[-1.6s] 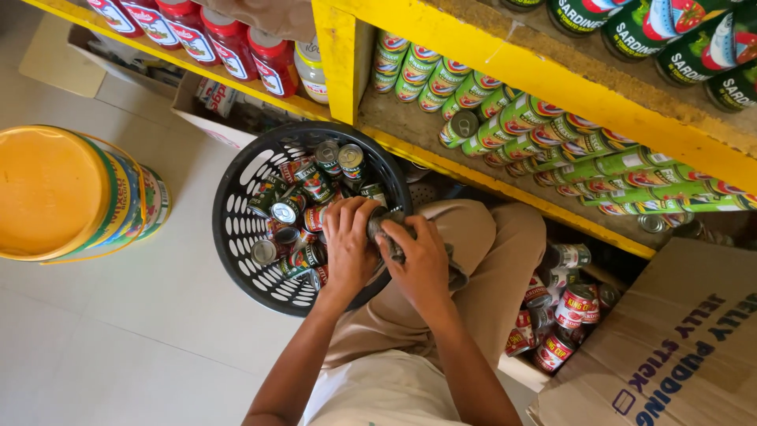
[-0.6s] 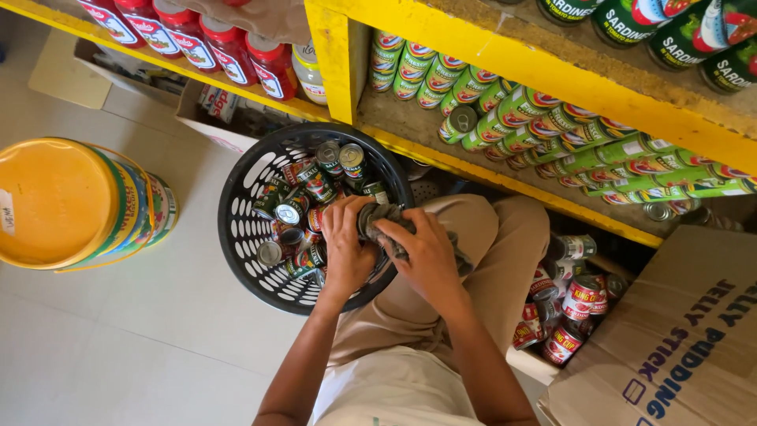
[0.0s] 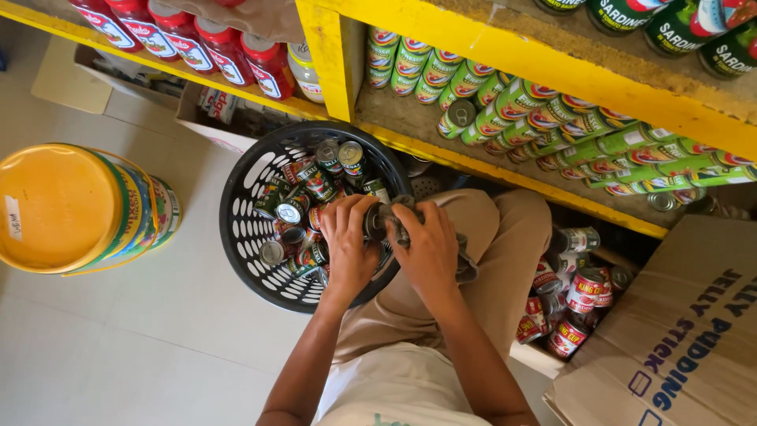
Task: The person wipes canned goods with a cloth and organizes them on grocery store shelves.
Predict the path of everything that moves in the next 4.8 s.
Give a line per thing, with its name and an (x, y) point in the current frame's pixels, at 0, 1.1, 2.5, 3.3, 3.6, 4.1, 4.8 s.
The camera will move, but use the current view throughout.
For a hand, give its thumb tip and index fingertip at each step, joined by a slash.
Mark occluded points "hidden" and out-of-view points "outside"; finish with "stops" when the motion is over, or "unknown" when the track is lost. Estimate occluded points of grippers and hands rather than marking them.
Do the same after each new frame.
green Sallenas sardine can: (374, 221) (355, 213) (342, 209) (352, 216) (365, 227) (356, 218) (385, 223)
gray wiping cloth: (400, 222) (400, 238) (380, 253) (379, 211) (387, 195) (385, 204) (405, 205)
left hand: (370, 239)/(372, 199) (338, 200)/(354, 194) (333, 208)/(332, 191) (352, 225)/(337, 209) (361, 226)/(342, 210) (352, 226)/(350, 212) (397, 229)/(376, 207)
right hand: (389, 226)/(396, 207) (402, 227)/(403, 218) (381, 217)/(381, 210) (373, 223)/(382, 195) (399, 202)/(393, 190) (381, 221)/(389, 195) (421, 207)/(413, 198)

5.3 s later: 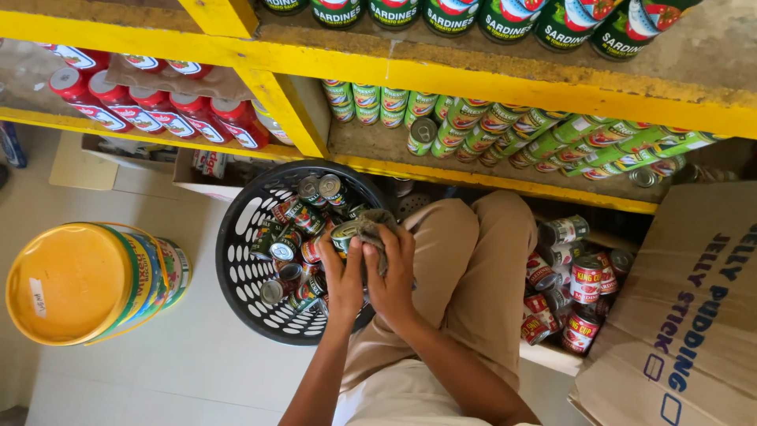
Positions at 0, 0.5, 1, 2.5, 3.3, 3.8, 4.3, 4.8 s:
green Sallenas sardine can: (347, 237) (361, 249) (355, 240) (353, 251) (322, 245) (334, 241) (354, 211) (360, 25)
gray wiping cloth: (376, 228) (375, 228) (381, 227) (370, 232) (376, 257) (359, 270) (353, 265) (353, 265)
left hand: (356, 242)/(342, 231) (360, 245)/(343, 230) (365, 244)/(349, 230) (363, 253)/(347, 231) (344, 256)/(314, 224) (355, 251)/(318, 222) (378, 222)/(335, 189) (385, 59)/outside
right hand: (370, 248)/(380, 227) (392, 229)/(374, 226) (384, 229)/(386, 219) (380, 227)/(366, 226) (333, 259)/(335, 227) (341, 285)/(349, 238) (355, 240)/(368, 198) (357, 87)/(384, 14)

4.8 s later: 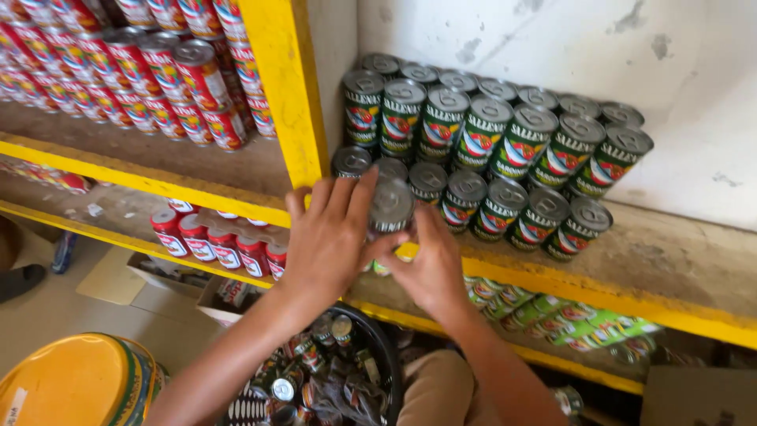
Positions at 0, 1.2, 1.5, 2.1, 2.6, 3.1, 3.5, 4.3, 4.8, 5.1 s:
green Sallenas sardine can: (388, 208) (397, 174) (398, 174) (400, 176) (401, 176) (386, 153) (373, 135) hidden hidden hidden
gray wiping cloth: (345, 391) (345, 391) (345, 391) (345, 391) (345, 391) (345, 391) (345, 391) (327, 365) (341, 360) (349, 353)
green Sallenas sardine can: (286, 385) (286, 385) (286, 385) (286, 385) (286, 385) (286, 385) (288, 370) (289, 355) (279, 353) (274, 360)
left hand: (402, 240)/(370, 171) (371, 155)/(364, 127) (367, 156)/(365, 125) (368, 154)/(364, 122) (368, 153)/(364, 122) (374, 162)/(375, 131) (322, 321)/(315, 297) (301, 370)/(275, 347) (292, 353)/(269, 344) (285, 356)/(263, 351)
right hand: (380, 249)/(405, 211) (363, 175)/(383, 139) (364, 175)/(384, 143) (364, 176)/(385, 142) (365, 180)/(385, 145) (374, 195)/(390, 157) (380, 299)/(383, 285) (328, 381)/(326, 350) (350, 342)/(350, 329) (380, 326)/(355, 323)

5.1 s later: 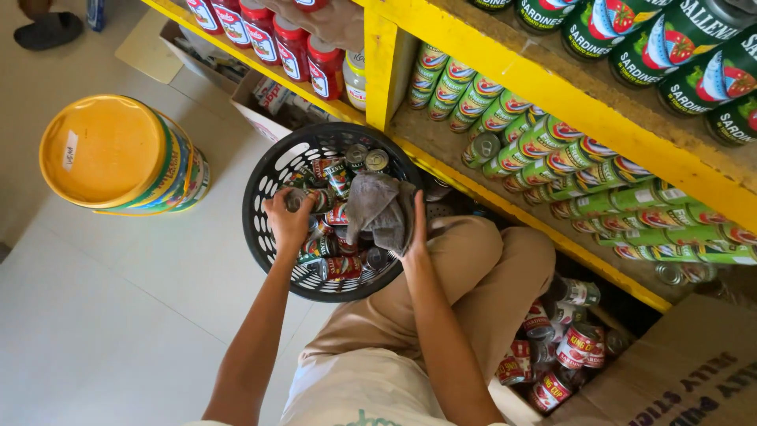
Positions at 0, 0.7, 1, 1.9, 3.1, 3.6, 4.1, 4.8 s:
green Sallenas sardine can: (302, 201) (337, 255) (333, 253) (335, 260) (362, 247) (356, 251) (351, 255) (368, 212)
left hand: (313, 199)/(291, 190) (340, 230)/(337, 201) (333, 226)/(340, 211) (340, 219)/(361, 234) (382, 261)/(370, 230) (368, 252)/(358, 240) (358, 212)/(350, 193) (358, 189)/(354, 188)
right hand: (418, 191)/(390, 183) (397, 192)/(383, 188) (401, 178)/(393, 172) (381, 172)/(389, 166) (398, 218)/(385, 210) (408, 206)/(390, 206) (388, 207)/(373, 207) (384, 217)/(388, 194)

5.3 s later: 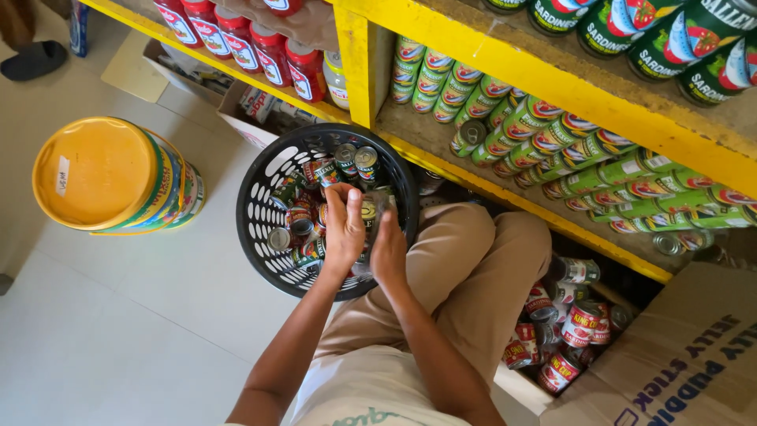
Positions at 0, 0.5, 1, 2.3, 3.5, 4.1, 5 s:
gray wiping cloth: (380, 213) (363, 272) (383, 213) (380, 210) (386, 252) (382, 213) (376, 212)
green Sallenas sardine can: (367, 215) (375, 233) (362, 208) (354, 210) (376, 225) (357, 209) (364, 235)
left hand: (355, 191)/(351, 192) (375, 196)/(369, 189) (366, 214)/(350, 199) (359, 213)/(348, 210) (373, 222)/(358, 205) (358, 209)/(349, 200) (365, 231)/(356, 218)
right hand: (387, 214)/(378, 206) (392, 210)/(366, 208) (396, 212)/(370, 206) (378, 223)/(384, 197) (404, 203)/(377, 204) (381, 227)/(385, 203) (396, 223)/(377, 215)

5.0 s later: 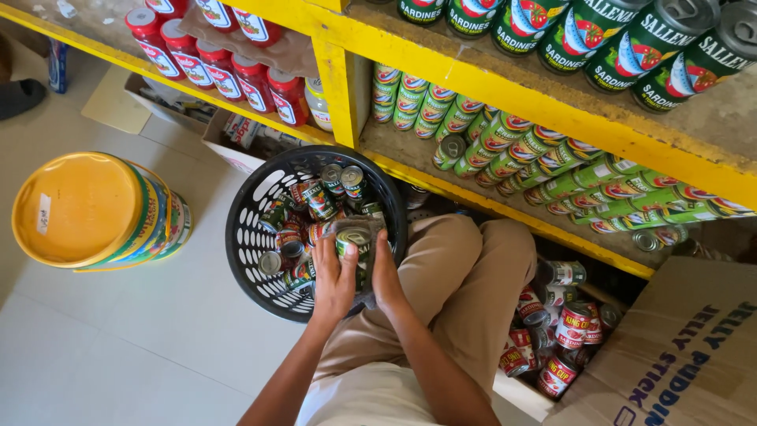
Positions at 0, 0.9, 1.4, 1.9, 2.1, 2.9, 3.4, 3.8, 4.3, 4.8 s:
gray wiping cloth: (364, 227) (368, 248) (372, 231) (367, 268) (323, 243) (371, 235) (380, 233) (378, 240) (369, 282) (364, 239)
green Sallenas sardine can: (354, 251) (348, 242) (358, 249) (356, 244) (369, 249) (349, 233) (360, 242) (358, 244) (357, 246) (338, 234)
left hand: (354, 246)/(345, 235) (360, 247)/(337, 225) (364, 254)/(344, 233) (362, 248)/(342, 228) (380, 257)/(353, 230) (357, 239)/(337, 218) (365, 248)/(348, 220) (354, 249)/(348, 224) (374, 261)/(333, 235) (335, 237)/(328, 229)
right hand: (384, 237)/(366, 230) (382, 243)/(358, 239) (390, 239)/(367, 241) (385, 243)/(356, 248) (391, 248)/(357, 241) (373, 250)/(369, 229) (391, 241)/(363, 232) (388, 251)/(368, 241) (389, 248)/(365, 244) (357, 262)/(372, 230)

